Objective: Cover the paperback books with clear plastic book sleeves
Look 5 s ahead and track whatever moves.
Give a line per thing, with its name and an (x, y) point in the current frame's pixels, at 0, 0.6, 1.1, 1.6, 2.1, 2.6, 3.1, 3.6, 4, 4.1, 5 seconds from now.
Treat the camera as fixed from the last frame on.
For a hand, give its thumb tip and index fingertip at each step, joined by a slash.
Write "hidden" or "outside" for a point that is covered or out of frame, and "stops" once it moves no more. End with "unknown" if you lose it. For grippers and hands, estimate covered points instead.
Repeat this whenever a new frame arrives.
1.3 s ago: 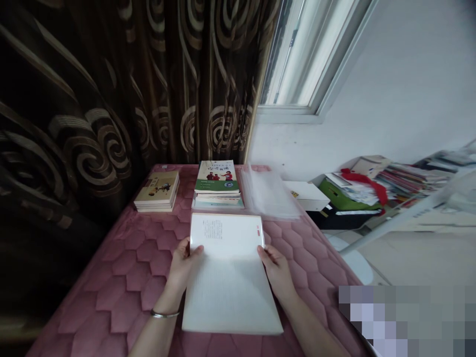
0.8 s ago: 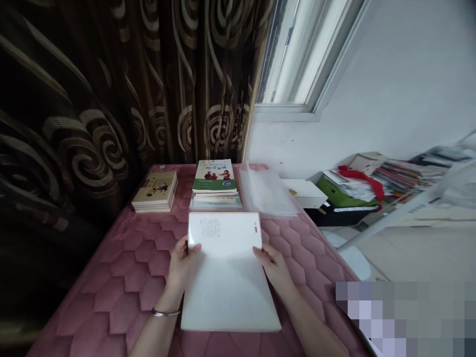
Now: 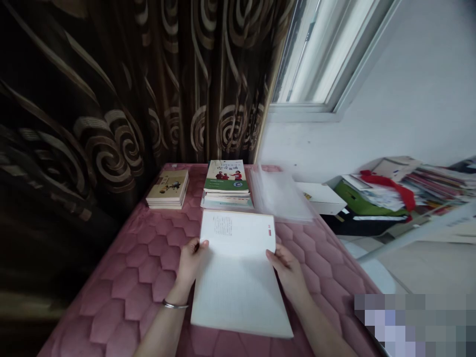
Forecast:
left hand: (209, 242)/(205, 250) (208, 241)/(206, 246) (207, 240)/(205, 247) (209, 242)/(209, 242) (211, 242)/(209, 244) (212, 245)/(210, 245) (210, 245)/(209, 248) (209, 247)/(207, 248) (207, 247)/(205, 247) (207, 247)/(205, 247) (207, 225)/(202, 222)
right hand: (267, 251)/(263, 247) (266, 251)/(264, 252) (267, 253)/(263, 253) (265, 250)/(266, 260) (264, 250)/(263, 256) (264, 250)/(264, 259) (264, 250)/(262, 258) (264, 250)/(264, 258) (264, 249)/(267, 260) (264, 249)/(268, 261) (264, 251)/(263, 259)

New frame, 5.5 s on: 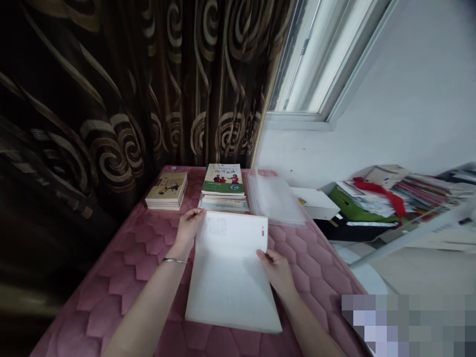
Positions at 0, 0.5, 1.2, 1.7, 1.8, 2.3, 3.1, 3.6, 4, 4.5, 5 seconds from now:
left hand: (207, 211)/(203, 214) (207, 211)/(204, 214) (217, 212)/(220, 215) (215, 209)/(215, 212) (209, 207)/(210, 210) (236, 247)/(231, 232) (227, 241)/(228, 224) (224, 234)/(213, 220) (220, 232)/(205, 220) (214, 257)/(207, 243) (211, 261)/(207, 245)
right hand: (257, 250)/(256, 259) (250, 224)/(251, 216) (225, 211)/(225, 216) (247, 211)/(249, 219) (245, 211)/(247, 218) (238, 220)/(239, 223) (220, 227)/(222, 220) (241, 230)/(249, 222) (240, 231)/(249, 222) (240, 233)/(248, 223) (202, 245)/(200, 243)

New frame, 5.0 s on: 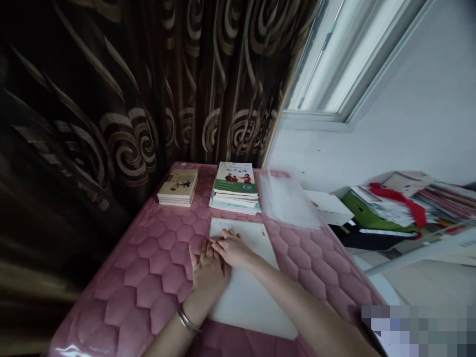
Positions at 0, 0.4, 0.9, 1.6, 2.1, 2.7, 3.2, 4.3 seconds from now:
left hand: (224, 260)/(218, 244) (225, 259)/(218, 244) (224, 258)/(217, 244) (244, 257)/(237, 242) (277, 264)/(268, 249) (277, 264)/(269, 250) (277, 264)/(269, 249) (263, 252)/(254, 239)
right hand: (215, 243)/(211, 241) (211, 230)/(211, 228) (210, 226)/(210, 223) (264, 236)/(260, 235) (267, 241)/(274, 242) (264, 222)/(273, 226) (265, 232)/(276, 232) (267, 224)/(276, 222)

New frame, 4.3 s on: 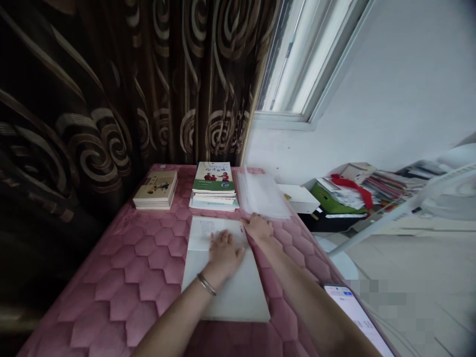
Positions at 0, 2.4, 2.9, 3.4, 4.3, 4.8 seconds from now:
tan paperback book in clear plastic sleeve: (222, 262) (222, 261) (222, 245) (236, 245) (223, 244) (216, 245)
left hand: (241, 246)/(233, 235) (198, 292)/(192, 286) (179, 234)/(177, 235) (200, 210)/(194, 209) (197, 242)/(200, 234) (192, 242)/(197, 241)
right hand: (245, 219)/(253, 217) (243, 211)/(248, 220) (265, 222)/(265, 229) (284, 263)/(284, 265) (258, 231)/(240, 229) (217, 257)/(211, 244)

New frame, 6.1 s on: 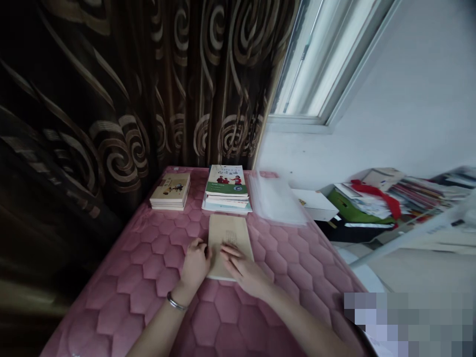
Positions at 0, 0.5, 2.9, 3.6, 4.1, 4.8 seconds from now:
tan paperback book in clear plastic sleeve: (230, 247) (229, 246) (234, 237) (233, 242) stops
left hand: (206, 247)/(210, 250) (212, 250)/(208, 250) (217, 227)/(213, 220) (217, 238)/(228, 229) (226, 262)/(236, 249) (212, 260)/(222, 258)
right hand: (225, 262)/(216, 252) (235, 265)/(224, 253) (248, 226)/(244, 228) unknown

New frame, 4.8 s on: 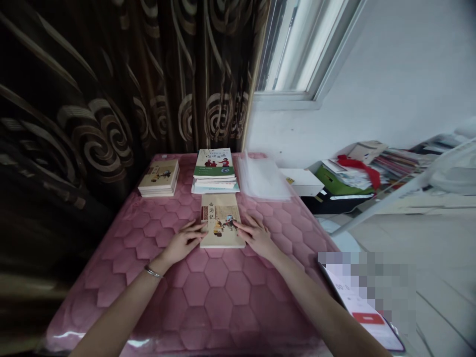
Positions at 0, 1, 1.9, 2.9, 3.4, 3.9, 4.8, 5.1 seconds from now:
tan paperback book in clear plastic sleeve: (222, 220) (222, 220) (222, 221) (222, 221) (222, 222) (208, 229) (218, 213) (217, 213)
left hand: (201, 238)/(210, 236) (204, 246)/(206, 251) (202, 246)/(202, 249) (211, 235)/(202, 229) unknown
right hand: (241, 230)/(234, 223) (236, 245)/(232, 246) (248, 242)/(241, 243) (225, 208)/(227, 205) (227, 202)/(227, 197) (230, 214)/(237, 214) (243, 218)/(245, 227) (243, 218)/(243, 227)

